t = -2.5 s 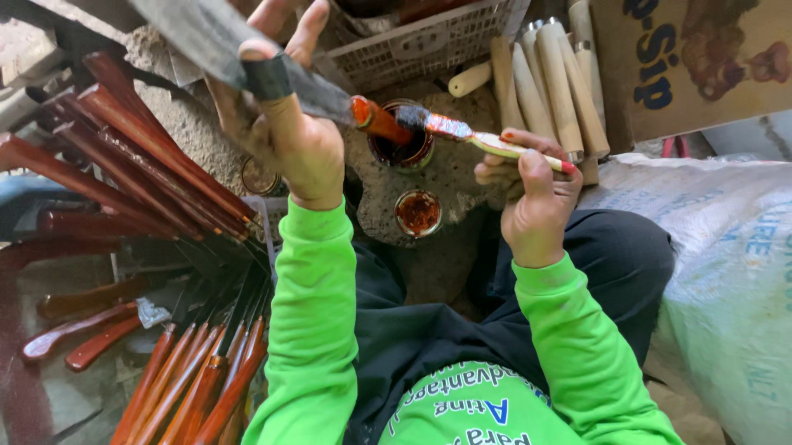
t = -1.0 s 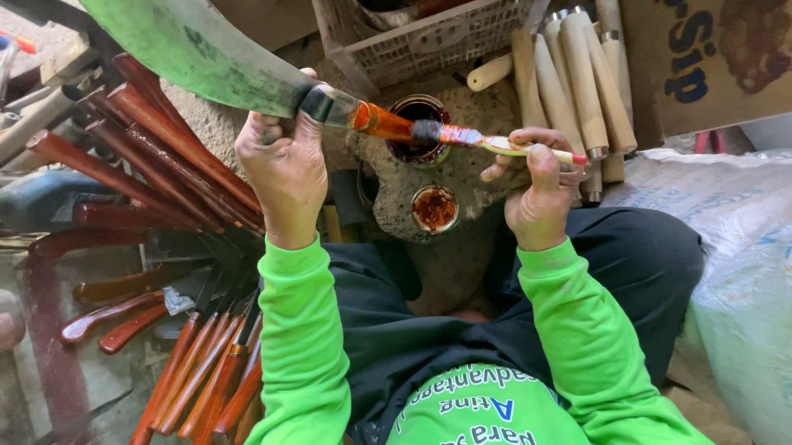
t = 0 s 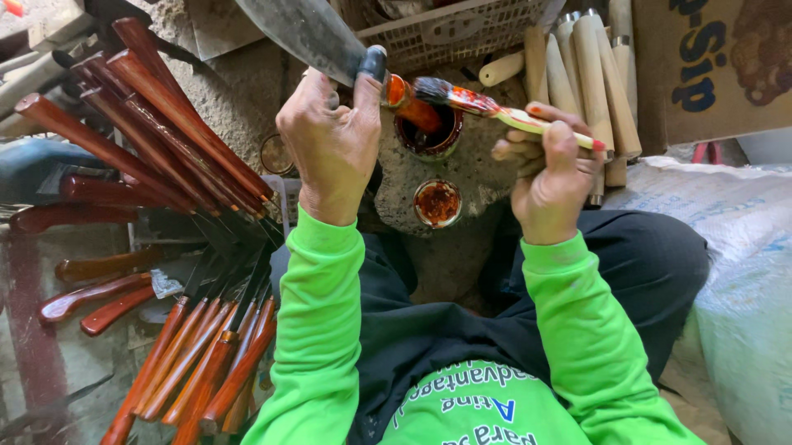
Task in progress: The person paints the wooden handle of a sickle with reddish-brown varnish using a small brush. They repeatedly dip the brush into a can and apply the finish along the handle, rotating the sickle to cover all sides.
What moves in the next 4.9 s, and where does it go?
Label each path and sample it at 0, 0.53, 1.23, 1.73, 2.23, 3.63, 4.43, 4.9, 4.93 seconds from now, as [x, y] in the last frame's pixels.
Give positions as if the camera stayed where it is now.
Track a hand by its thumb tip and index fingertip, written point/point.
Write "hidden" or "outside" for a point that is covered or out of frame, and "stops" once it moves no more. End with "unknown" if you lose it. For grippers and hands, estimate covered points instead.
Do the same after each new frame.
curved sickle with wooden handle: [346, 59] [350, 57] [353, 55] [355, 51] [345, 41] [362, 29] [318, 17] stops
small paintbrush with red-tipped handle: [507, 115] [484, 135] [502, 105] [528, 93] [505, 76] [530, 123] [501, 88] [487, 131] [484, 139]
left hand: [369, 65]/[359, 58] [377, 63]/[360, 66] [382, 56]/[370, 56] [390, 56]/[374, 58] [375, 57]/[363, 40] [347, 6]/outside outside [285, 5]/outside [285, 6]/outside
right hand: [560, 123]/[536, 109] [527, 127]/[506, 129] [557, 101]/[531, 102] [586, 96]/[559, 92] [557, 65]/[528, 71] [586, 129]/[562, 120] [551, 86]/[523, 82] [535, 138]/[508, 129] [534, 145]/[508, 136]

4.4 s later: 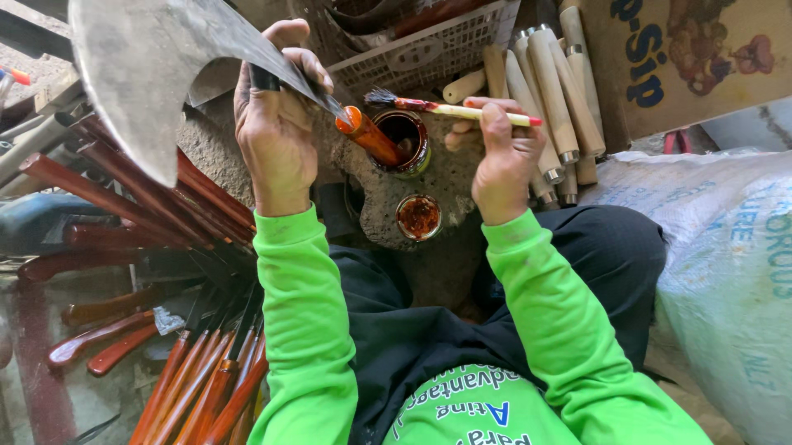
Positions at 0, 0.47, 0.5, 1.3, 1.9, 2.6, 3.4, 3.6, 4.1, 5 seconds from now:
curved sickle with wooden handle: [287, 72] [290, 75] [291, 73] [288, 99] [320, 78] [327, 79] [366, 99] [366, 98] [366, 99] [353, 91]
small paintbrush with red-tipped handle: [453, 110] [444, 148] [442, 154] [457, 158] [475, 146] [411, 175] [422, 158] [435, 157] [443, 151] [458, 141]
left hand: [256, 57]/[295, 32] [259, 67]/[298, 34] [259, 68]/[298, 33] [250, 83]/[325, 69] [295, 66]/[300, 59] [315, 60]/[298, 55] [337, 59]/[321, 81] [335, 56]/[320, 81] [336, 53]/[318, 70] [325, 55]/[313, 48]
right hand: [494, 104]/[471, 103] [484, 149]/[463, 144] [484, 155]/[463, 150] [502, 154]/[481, 150] [515, 151]/[496, 136] [431, 195]/[421, 174] [436, 191]/[436, 169] [449, 189]/[449, 165] [455, 183]/[452, 160] [490, 147]/[481, 132]

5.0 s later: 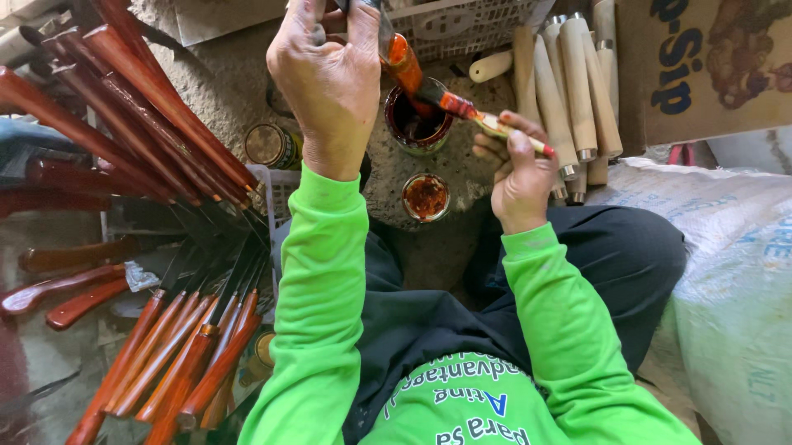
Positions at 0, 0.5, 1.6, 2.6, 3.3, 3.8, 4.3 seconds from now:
curved sickle with wooden handle: [391, 42] [376, 39] outside hidden hidden outside outside
small paintbrush with red-tipped handle: [484, 120] [485, 96] [485, 124] [478, 138] [492, 144] [508, 77] [480, 49]
right hand: [518, 131]/[509, 113] [533, 117]/[523, 92] [520, 138]/[511, 119] [508, 139]/[502, 123] [514, 145]/[508, 135] [574, 92]/[554, 67] [556, 73]/[534, 41]

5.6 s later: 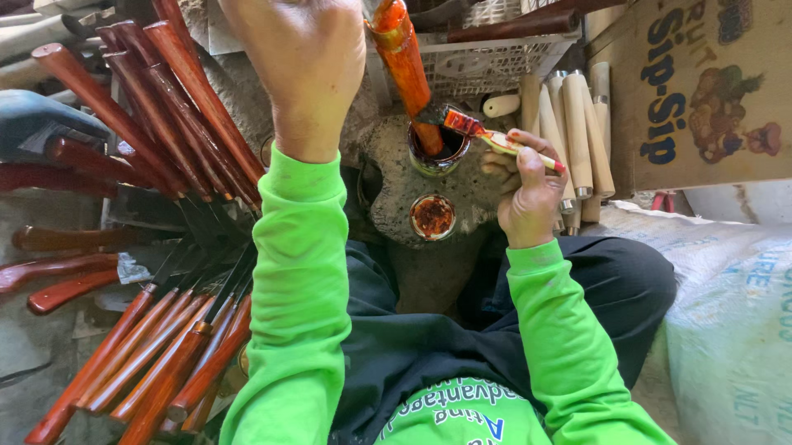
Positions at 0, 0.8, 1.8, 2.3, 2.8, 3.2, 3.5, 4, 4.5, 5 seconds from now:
curved sickle with wooden handle: [387, 20] hidden [373, 5] [380, 8] [389, 8] [391, 8] [389, 10] [370, 6] outside outside
small paintbrush with red-tipped handle: [493, 138] [489, 160] [498, 168] [541, 131] [521, 77] [502, 106] [498, 136] [492, 157] [489, 161] [503, 164]
right hand: [527, 150]/[517, 133] [513, 155]/[504, 142] [520, 166]/[512, 159] [589, 145]/[573, 127] [590, 105]/[571, 79] [555, 121]/[540, 101] [538, 147]/[525, 131] [517, 156]/[508, 142] [511, 153]/[502, 141] [519, 159]/[510, 151]

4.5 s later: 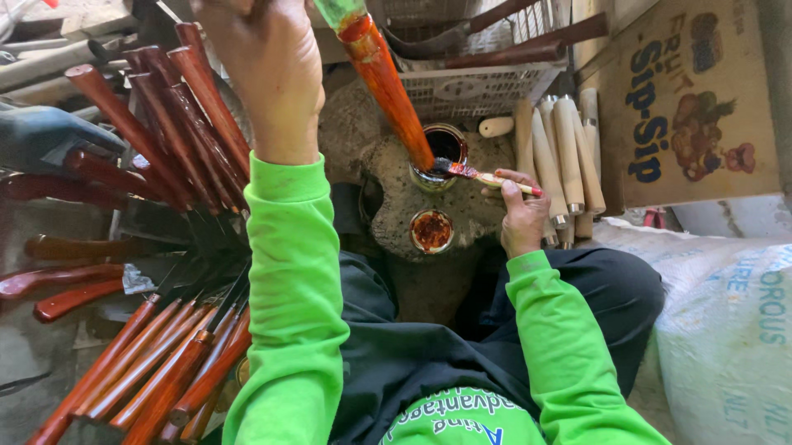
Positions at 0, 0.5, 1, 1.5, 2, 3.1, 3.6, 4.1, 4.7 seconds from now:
curved sickle with wooden handle: [350, 22] [343, 18] [364, 32] [406, 51] [413, 53] hidden hidden [336, 78] [392, 146]
small paintbrush with red-tipped handle: [485, 178] [498, 181] [544, 173] [541, 127] [520, 136] [486, 204] [482, 205] [482, 213] [478, 169]
left hand: outside/[275, 21] outside/[250, 9] outside outside outside unknown
right hand: [505, 171]/[497, 159] [512, 176]/[504, 169] [575, 181]/[565, 170] [613, 160]/[589, 140] [576, 155]/[561, 134] [514, 208]/[503, 199] [507, 209]/[497, 200] [498, 203]/[489, 197] [489, 157]/[483, 152]

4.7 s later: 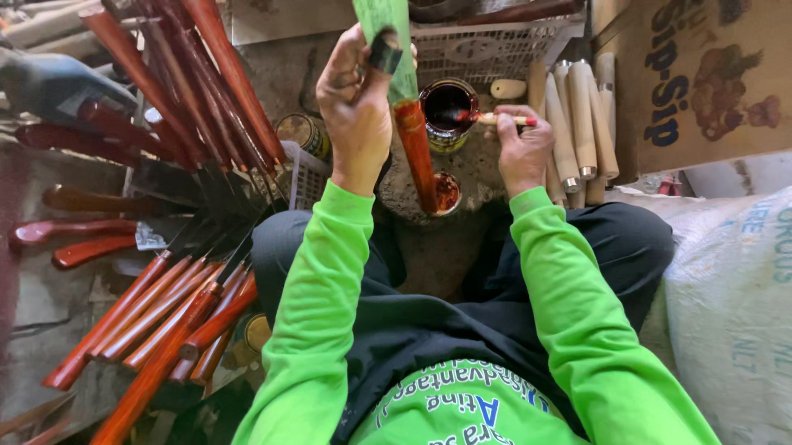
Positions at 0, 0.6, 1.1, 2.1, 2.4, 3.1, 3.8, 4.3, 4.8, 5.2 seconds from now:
curved sickle with wooden handle: [401, 77] [414, 88] [423, 98] [377, 97] [297, 99] [304, 116] [325, 131] [346, 119] [354, 92] [370, 85]
small paintbrush with red-tipped handle: [488, 119] [497, 125] [521, 156] [520, 168] [501, 173] [487, 190] [483, 180] [502, 185] [516, 183] [508, 169]
left hand: [391, 56]/[379, 22] [409, 68]/[401, 38] [416, 76]/[409, 47] [341, 87]/[357, 76] [300, 68]/[321, 58] [304, 85]/[342, 67] [330, 99]/[358, 71] [368, 90]/[373, 71] [355, 79]/[374, 55] [370, 67]/[392, 51]
right hand: [500, 105]/[493, 101] [512, 117]/[505, 113] [548, 158]/[537, 149] [550, 173]/[537, 161] [533, 177]/[518, 167] [515, 186]/[500, 178] [520, 184]/[505, 175] [531, 183]/[516, 174] [545, 186]/[534, 176] [543, 179]/[531, 168]

